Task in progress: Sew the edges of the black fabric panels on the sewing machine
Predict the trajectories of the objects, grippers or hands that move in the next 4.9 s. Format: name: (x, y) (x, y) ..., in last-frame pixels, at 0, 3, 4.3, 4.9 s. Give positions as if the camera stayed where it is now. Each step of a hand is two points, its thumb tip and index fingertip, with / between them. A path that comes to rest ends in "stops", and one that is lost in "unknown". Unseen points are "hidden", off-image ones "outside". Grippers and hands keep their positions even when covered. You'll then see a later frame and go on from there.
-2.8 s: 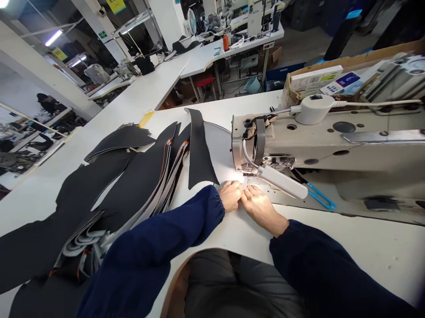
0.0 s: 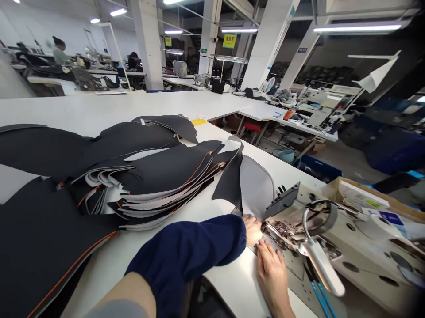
black fabric panel with orange piping: hidden (217, 220) (219, 210) (221, 211)
grey-backed curved fabric piece: hidden (157, 121) (196, 268) (199, 268)
left hand: (258, 239)/(255, 236) (154, 121)/(154, 120) (249, 245)/(255, 238) (251, 247)/(256, 238)
right hand: (260, 255)/(255, 246) (221, 260)/(206, 235) (212, 288)/(213, 285) (218, 287)/(216, 282)

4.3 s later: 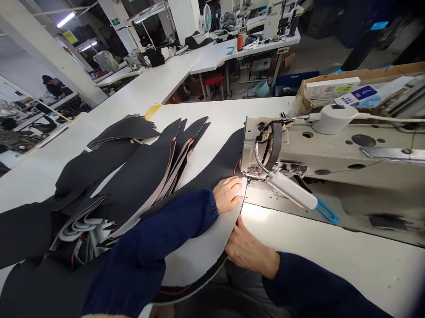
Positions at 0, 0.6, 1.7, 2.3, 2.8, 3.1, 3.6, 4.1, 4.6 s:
black fabric panel with orange piping: (203, 184) (205, 183) (208, 184) (210, 172) (214, 161) (212, 160) (211, 155) (209, 151) (206, 148)
grey-backed curved fabric piece: (203, 243) (205, 242) (224, 193) (225, 185) (228, 183) (227, 176) (228, 171) (228, 164) (228, 158)
left hand: (242, 197)/(246, 187) (245, 197)/(247, 186) (239, 218)/(242, 197) (240, 212)/(243, 204) (239, 213)/(242, 203) (239, 206)/(243, 197) (239, 203)/(243, 199) (238, 204)/(239, 201) (240, 195)/(241, 193)
right hand: (225, 248)/(226, 245) (229, 245)/(227, 242) (230, 263)/(225, 241) (237, 244)/(231, 229) (238, 237)/(233, 228) (231, 239)/(227, 227) (228, 233)/(224, 234) (233, 227)/(229, 228) (234, 214)/(230, 211)

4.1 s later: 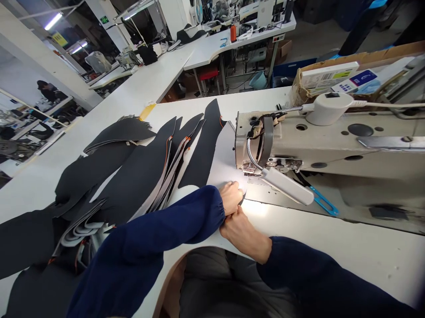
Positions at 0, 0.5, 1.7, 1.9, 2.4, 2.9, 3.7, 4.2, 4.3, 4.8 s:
black fabric panel with orange piping: (204, 148) (201, 146) (199, 150) (199, 151) (198, 152) (197, 151) (199, 146) (197, 145) (196, 145) (195, 148)
grey-backed curved fabric piece: (224, 161) (224, 155) (222, 151) (222, 151) (221, 150) (221, 149) (222, 143) (221, 142) stops
left hand: (236, 201)/(237, 198) (237, 192)/(239, 189) (231, 201)/(235, 194) (227, 199)/(232, 198) (237, 193)/(240, 186) (239, 198)/(240, 195) (242, 187)/(242, 180) (244, 187)/(244, 179) (243, 187)/(243, 181) (239, 183)/(240, 181)
right hand: (232, 224)/(228, 225) (233, 211)/(229, 208) (234, 205)/(234, 195) (234, 204)/(235, 195) (244, 199)/(239, 194) (250, 196)/(248, 197) (251, 192)/(248, 192) (251, 191)/(249, 192) (252, 191)/(250, 194) (253, 204)/(251, 194)

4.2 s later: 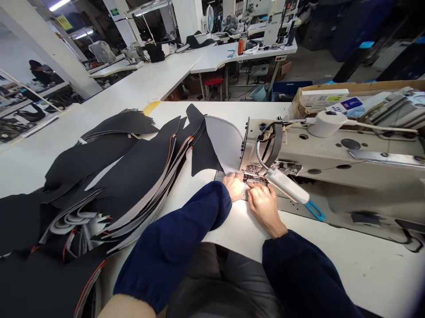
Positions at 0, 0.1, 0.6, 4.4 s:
left hand: (242, 188)/(243, 181) (242, 189)/(242, 183) (238, 184)/(240, 182) (169, 193)/(172, 190)
right hand: (250, 192)/(247, 193) (251, 192)/(248, 195) (251, 205)/(249, 195) (209, 225)/(200, 206)

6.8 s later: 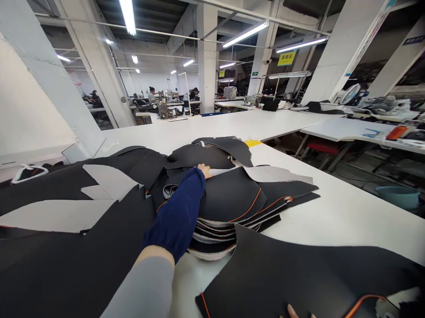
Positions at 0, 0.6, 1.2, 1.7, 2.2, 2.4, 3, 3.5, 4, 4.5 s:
black fabric panel with orange piping: hidden (298, 299) (307, 302) (297, 295) (286, 288) (283, 286) (322, 276) (316, 277) (314, 278) (318, 278)
large black panel with grey backing: (229, 194) (230, 180) (256, 212) (266, 229) stops
grey-backed curved fabric piece: hidden hidden hidden (196, 186) (213, 163) (291, 169) outside outside outside outside
left hand: (213, 176)/(210, 171) (237, 130)/(234, 131) (221, 156)/(221, 143) (200, 185)/(198, 172) (207, 150)/(207, 153) (258, 171)/(252, 177) outside outside outside outside

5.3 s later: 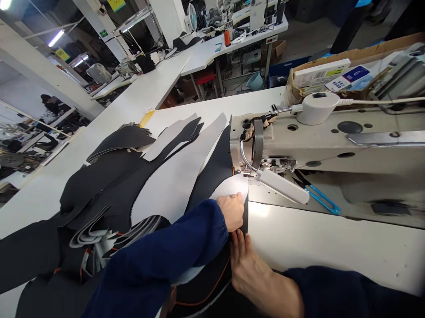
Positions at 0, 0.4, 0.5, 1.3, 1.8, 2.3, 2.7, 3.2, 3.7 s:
black fabric panel with orange piping: (210, 181) (209, 178) (209, 177) (212, 161) (211, 156) (211, 153) (209, 149) (206, 148) (204, 147)
grey-backed curved fabric piece: (224, 192) (225, 187) (225, 187) (225, 180) (225, 177) (223, 174) (223, 166) (223, 160) (222, 153)
left hand: (237, 215)/(240, 194) (240, 217)/(240, 196) (239, 215)/(240, 198) (240, 207)/(241, 203) (237, 209)/(239, 202) (238, 205)/(241, 199) (237, 198)/(242, 191) (240, 199)/(239, 195) (240, 194)/(241, 192)
right hand: (233, 266)/(230, 242) (240, 248)/(234, 230) (240, 245)/(235, 231) (237, 239)/(232, 228) (237, 231)/(232, 224) (238, 226)/(233, 224) (232, 222)/(229, 217) (237, 217)/(233, 220) (233, 215)/(231, 214)

